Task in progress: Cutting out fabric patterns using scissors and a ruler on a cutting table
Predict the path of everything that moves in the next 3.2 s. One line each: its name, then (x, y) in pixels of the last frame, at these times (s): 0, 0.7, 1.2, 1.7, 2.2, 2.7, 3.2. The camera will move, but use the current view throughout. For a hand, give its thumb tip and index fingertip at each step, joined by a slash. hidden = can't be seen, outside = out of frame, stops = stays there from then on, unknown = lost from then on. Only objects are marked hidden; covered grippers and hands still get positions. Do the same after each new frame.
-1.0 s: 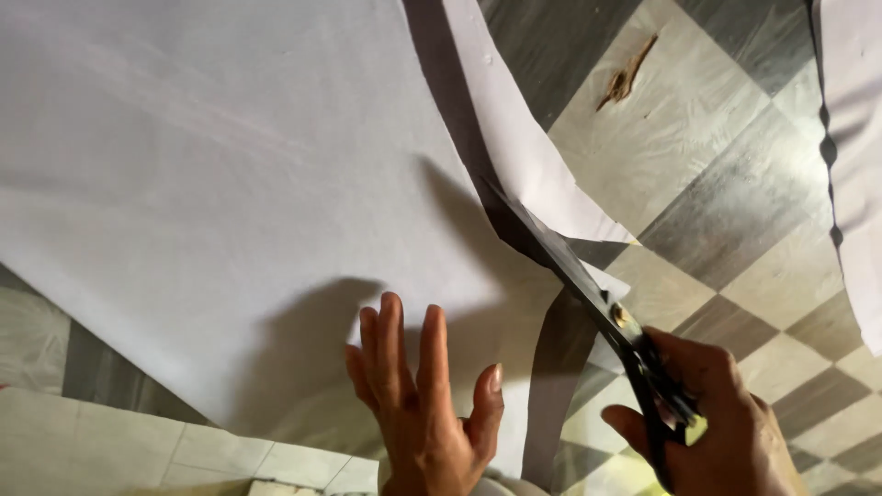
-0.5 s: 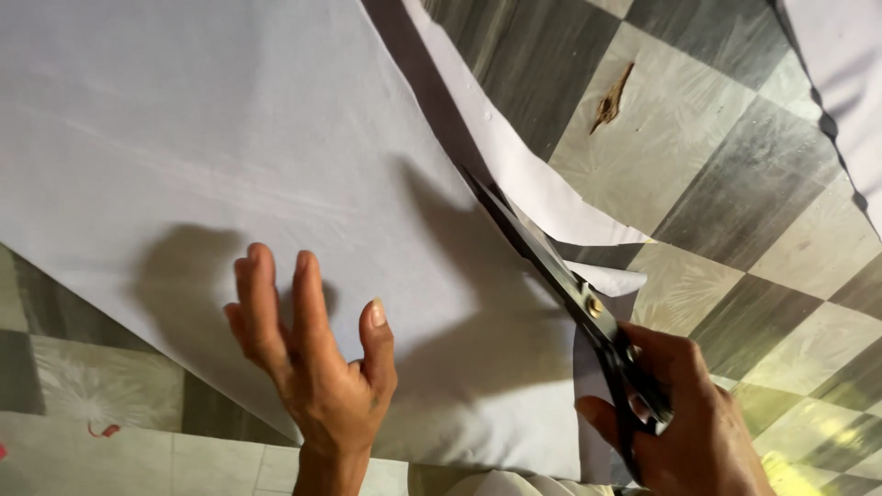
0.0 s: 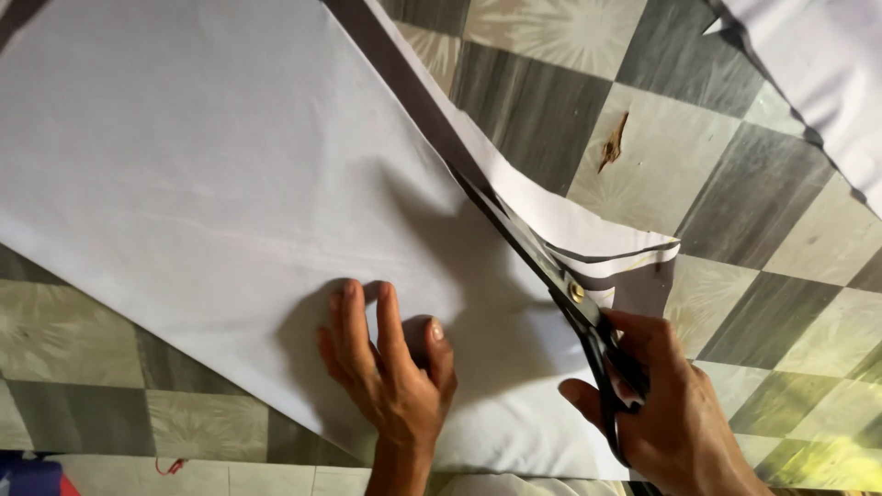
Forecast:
large black tailor's scissors: (573, 295) (540, 251) (493, 205) (600, 297) (733, 436) (683, 438) (683, 454)
curved white fabric offcut: (531, 204) (531, 204) (531, 204) (531, 204) (508, 181) (575, 156) (575, 156)
left hand: (429, 325)/(383, 290) (429, 322)/(389, 287) (431, 323)/(391, 293) (367, 232)/(271, 179) (581, 277)/(603, 226) (578, 343)/(595, 296) (557, 356)/(569, 315)
right hand: (569, 395)/(608, 320) (529, 344)/(578, 286) (474, 305)/(538, 250) (601, 409)/(622, 336) outside/(726, 477) outside/(689, 470) outside/(690, 480)

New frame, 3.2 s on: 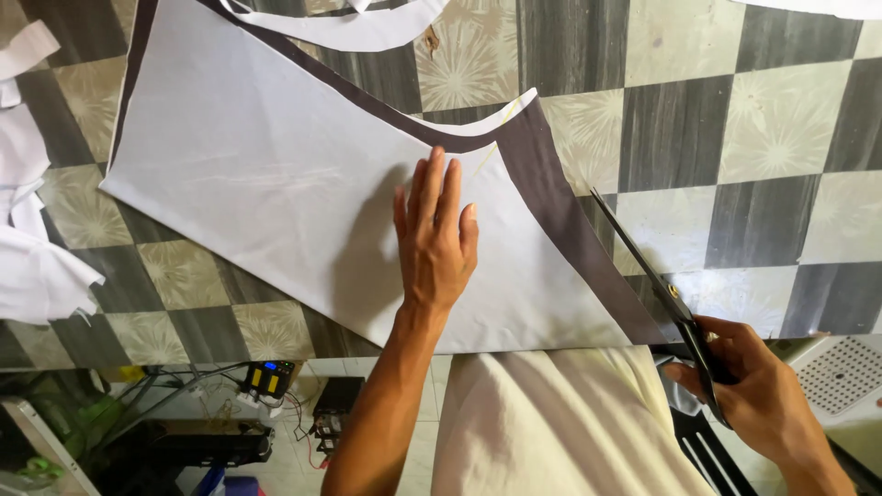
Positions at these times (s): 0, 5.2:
left hand: (470, 205)/(456, 164) (569, 198)/(527, 192)

